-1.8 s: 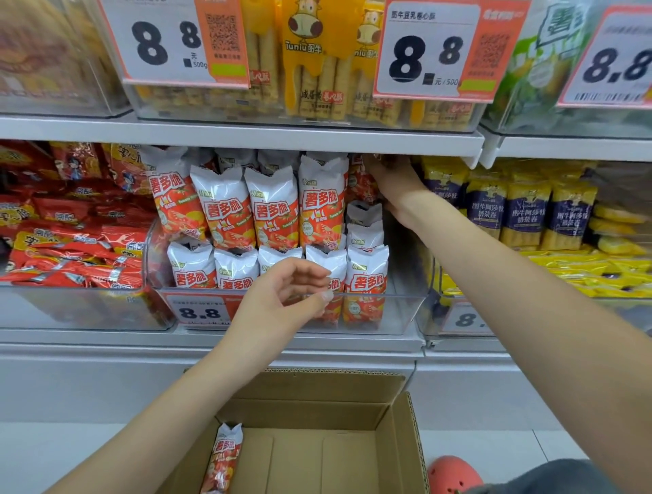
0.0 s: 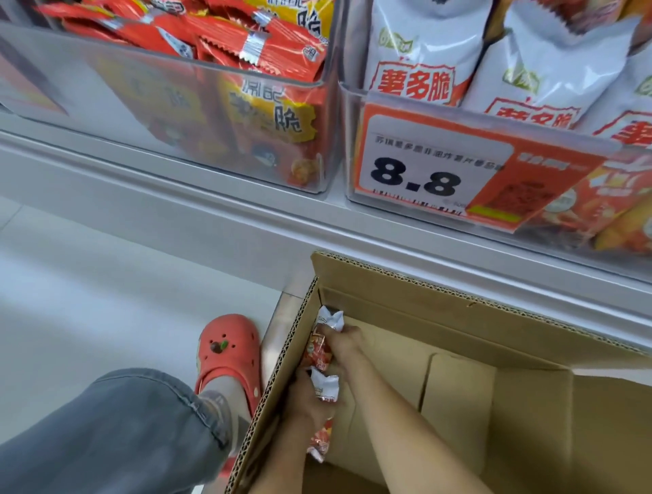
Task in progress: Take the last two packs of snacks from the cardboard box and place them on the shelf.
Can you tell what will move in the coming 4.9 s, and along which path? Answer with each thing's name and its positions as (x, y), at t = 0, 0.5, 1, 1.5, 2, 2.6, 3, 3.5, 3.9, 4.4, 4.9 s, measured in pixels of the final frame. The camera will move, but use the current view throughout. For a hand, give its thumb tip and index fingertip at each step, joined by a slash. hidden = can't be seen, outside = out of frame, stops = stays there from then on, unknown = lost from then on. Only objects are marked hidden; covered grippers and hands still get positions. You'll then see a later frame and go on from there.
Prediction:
red and white snack pack: hidden (342, 409) outside hidden hidden hidden hidden hidden hidden hidden hidden
red and white snack pack: (322, 340) (364, 346) hidden hidden hidden hidden hidden hidden hidden hidden hidden
right hand: (315, 321)/(323, 334) (350, 326)/(349, 325) outside/(551, 335) unknown

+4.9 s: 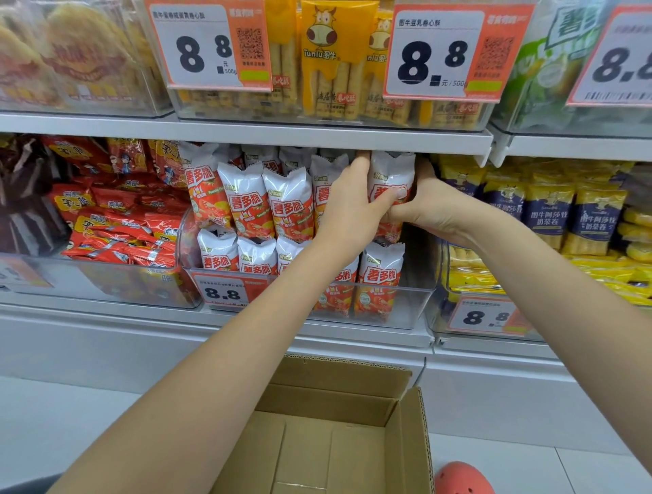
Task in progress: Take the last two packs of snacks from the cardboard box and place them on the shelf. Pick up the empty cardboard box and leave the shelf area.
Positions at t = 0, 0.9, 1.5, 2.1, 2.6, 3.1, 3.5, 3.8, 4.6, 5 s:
open cardboard box: (314, 433) (314, 433) (314, 433) (314, 433) (314, 433) (314, 433) (314, 433) (314, 433) (301, 480) outside
left hand: (400, 186)/(378, 179) (369, 241)/(358, 193) (361, 266)/(358, 222) (309, 236)/(273, 189) (313, 244)/(280, 197) (314, 247)/(280, 203) (318, 249)/(285, 205) (320, 251)/(300, 203) (184, 482)/(165, 454) (145, 474)/(131, 487)
right hand: (375, 217)/(384, 187) (362, 195)/(392, 162) (369, 217)/(400, 184) (362, 216)/(396, 193) (374, 202)/(398, 187) (376, 200)/(392, 189) (369, 210)/(405, 189) (370, 212)/(401, 187) (415, 468)/(452, 453) (400, 479)/outside

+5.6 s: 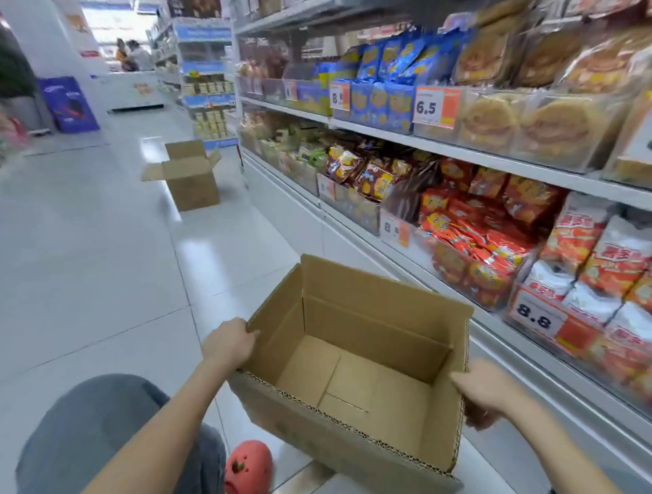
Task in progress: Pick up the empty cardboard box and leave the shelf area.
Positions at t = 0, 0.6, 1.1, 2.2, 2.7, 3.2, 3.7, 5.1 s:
open cardboard box: (354, 372) (157, 320) (142, 300) outside hidden hidden hidden hidden
left hand: (255, 327)/(245, 339) (32, 323)/(20, 338) (41, 331)/(35, 347) unknown
right hand: (465, 387)/(471, 398) (276, 272)/(277, 285) (207, 268)/(213, 272) outside unknown

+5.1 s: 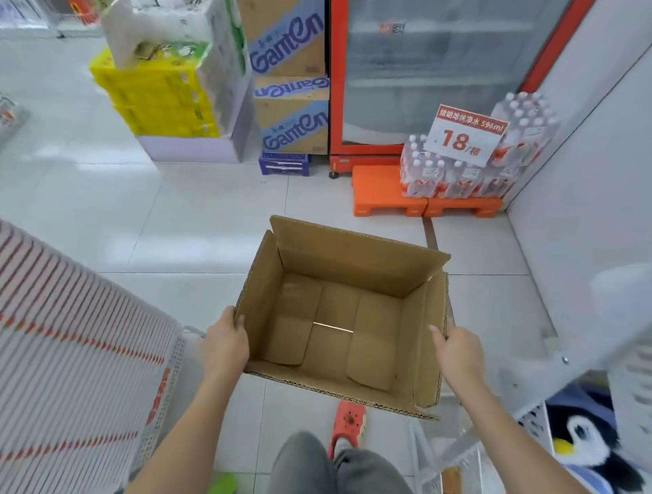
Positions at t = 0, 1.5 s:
open cardboard box: (341, 318) (354, 282)
left hand: (237, 314)/(241, 324) (306, 287)/(306, 286)
right hand: (436, 325)/(448, 349) (399, 293)/(398, 295)

